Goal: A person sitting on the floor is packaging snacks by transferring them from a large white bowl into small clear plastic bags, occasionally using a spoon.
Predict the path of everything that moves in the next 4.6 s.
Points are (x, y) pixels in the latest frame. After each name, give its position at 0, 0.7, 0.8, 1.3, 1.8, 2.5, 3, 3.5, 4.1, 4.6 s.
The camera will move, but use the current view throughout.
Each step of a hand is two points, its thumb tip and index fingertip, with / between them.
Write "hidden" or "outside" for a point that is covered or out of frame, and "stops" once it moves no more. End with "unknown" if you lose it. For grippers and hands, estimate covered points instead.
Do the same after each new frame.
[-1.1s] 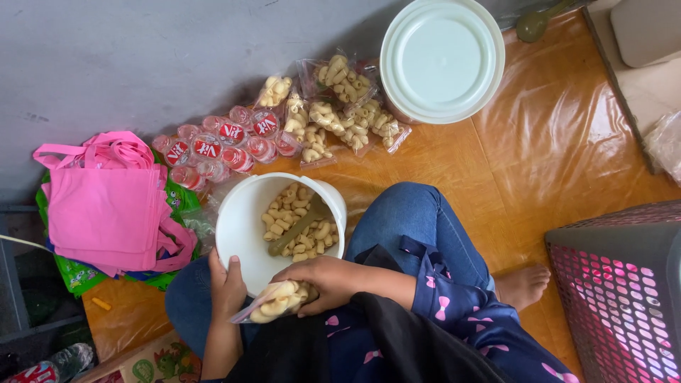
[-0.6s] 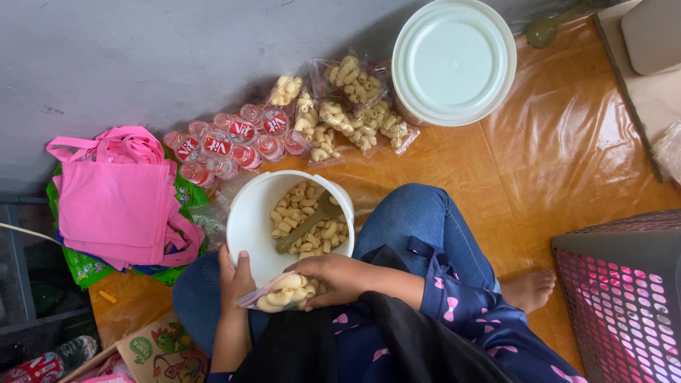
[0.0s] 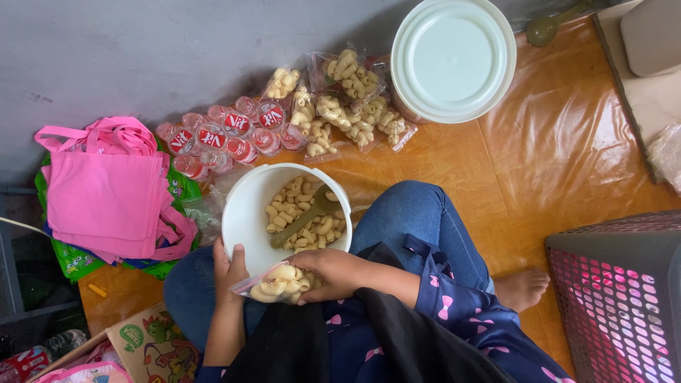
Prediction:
filled clear snack bag: (281, 283) (338, 69) stops
large white bowl: (286, 221) (300, 213) stops
small clear plastic bag: hidden hidden hidden (249, 200) (249, 200) (234, 200) (192, 200) (236, 231) (243, 225) (275, 247)
left hand: (240, 244)/(230, 231) (220, 241)/(220, 231) (210, 231)/(202, 224) (244, 204)/(231, 199) (235, 207)/(222, 200) (219, 204)/(223, 204) (192, 209)/(172, 192) (227, 224)/(230, 231) (225, 235)/(214, 244) (273, 290)/(200, 215)
right hand: (299, 304)/(288, 272) (356, 156)/(365, 125) (370, 195)/(372, 170) (387, 194)/(394, 188) (386, 191)/(392, 186) (383, 189)/(388, 186) (303, 211)/(316, 163) (267, 214)/(268, 205) (278, 220)/(289, 181) (285, 242)/(290, 211)

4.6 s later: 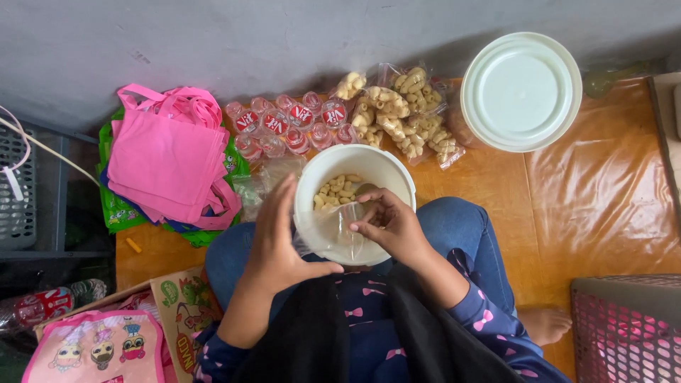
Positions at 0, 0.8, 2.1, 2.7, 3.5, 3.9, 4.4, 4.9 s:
olive green spoon: (366, 195) (366, 195) (366, 195) (354, 194) (417, 180) (383, 187) (335, 184) (356, 201)
small clear plastic bag: (335, 231) (338, 230) (314, 223) (300, 204) (321, 207) stops
left hand: (340, 267)/(293, 185) (350, 244)/(344, 196) (315, 216)/(305, 189) (305, 218)/(289, 178) (333, 221)/(311, 182) (328, 214)/(311, 184) (329, 216)/(308, 183) (334, 214)/(314, 182)
right hand: (350, 228)/(358, 200) (342, 228)/(346, 229) (334, 241)/(337, 234) (329, 210)/(342, 216) (477, 176)/(462, 170) (416, 202)/(412, 190) (334, 195)/(331, 189) (346, 198)/(349, 195)

